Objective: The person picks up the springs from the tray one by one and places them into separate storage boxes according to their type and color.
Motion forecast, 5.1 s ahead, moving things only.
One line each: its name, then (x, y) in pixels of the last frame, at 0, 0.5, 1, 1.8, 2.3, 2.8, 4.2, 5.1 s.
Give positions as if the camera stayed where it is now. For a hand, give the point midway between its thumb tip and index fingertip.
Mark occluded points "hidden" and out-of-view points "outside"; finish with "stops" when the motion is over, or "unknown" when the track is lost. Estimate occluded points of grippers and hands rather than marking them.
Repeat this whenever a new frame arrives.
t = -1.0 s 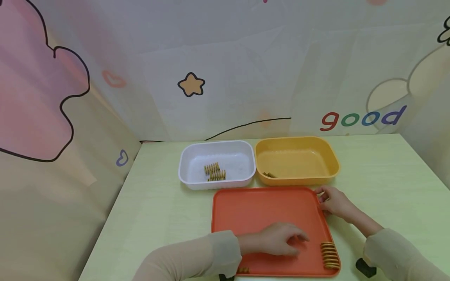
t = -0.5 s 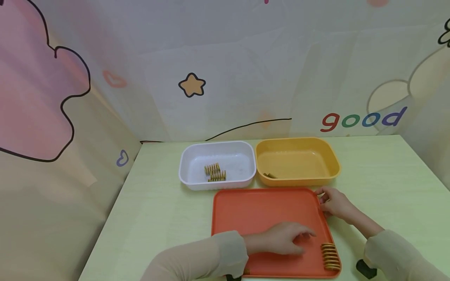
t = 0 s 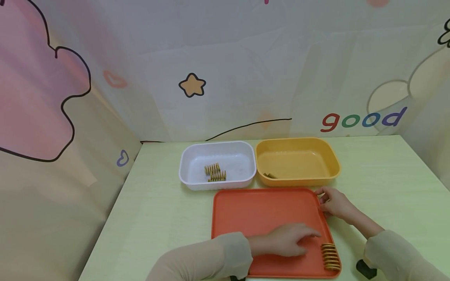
large yellow coil spring: (330, 257) (330, 257) (330, 257) (331, 259) (328, 261) (324, 262) (305, 242) (292, 226)
left hand: (310, 237) (315, 239) (319, 244) (322, 246) (318, 247) (315, 250) (297, 234) (286, 220)

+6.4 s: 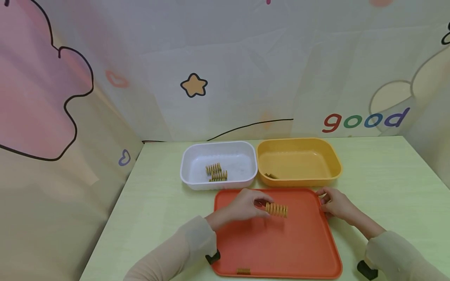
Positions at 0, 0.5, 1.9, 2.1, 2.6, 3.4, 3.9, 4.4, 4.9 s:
large yellow coil spring: (277, 209) (270, 204) (252, 181) (249, 178) (242, 171) (232, 163) (227, 161) (222, 158) (217, 156)
left hand: (272, 205) (266, 200) (249, 179) (248, 177) (239, 171) (230, 163) (226, 162) (222, 160) (218, 158)

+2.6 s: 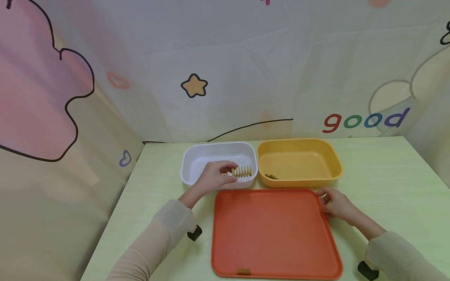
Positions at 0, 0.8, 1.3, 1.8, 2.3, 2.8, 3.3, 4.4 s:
large yellow coil spring: (242, 172) (233, 163) (227, 162) (222, 159) (218, 157) (213, 156) (207, 156) (204, 157)
left hand: (239, 171) (231, 164) (226, 162) (222, 160) (218, 158) (214, 158) (208, 158) (206, 158)

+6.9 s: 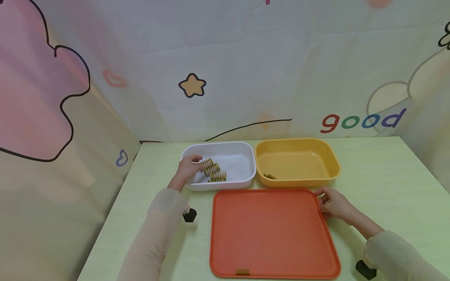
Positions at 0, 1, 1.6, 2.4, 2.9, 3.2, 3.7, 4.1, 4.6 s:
left hand: (209, 160) (209, 164) (210, 167) (211, 174) (212, 182) (213, 185) (214, 190) (217, 196) (218, 198)

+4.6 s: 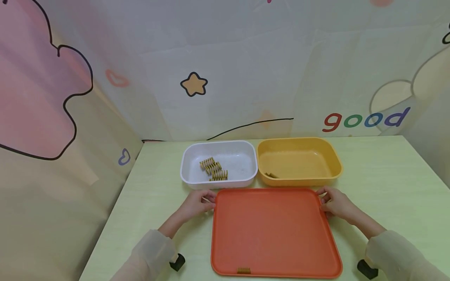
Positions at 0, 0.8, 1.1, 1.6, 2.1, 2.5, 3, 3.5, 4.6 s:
right hand: (314, 199) (313, 198) (313, 198) (313, 198) (314, 197) (312, 195) (307, 197) (301, 202) (283, 213)

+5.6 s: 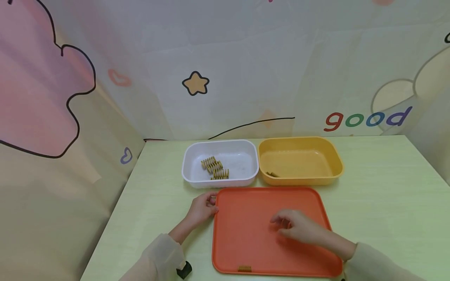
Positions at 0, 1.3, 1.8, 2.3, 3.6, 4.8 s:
right hand: (273, 221) (259, 238) (255, 246) (252, 251) (251, 258) (247, 258)

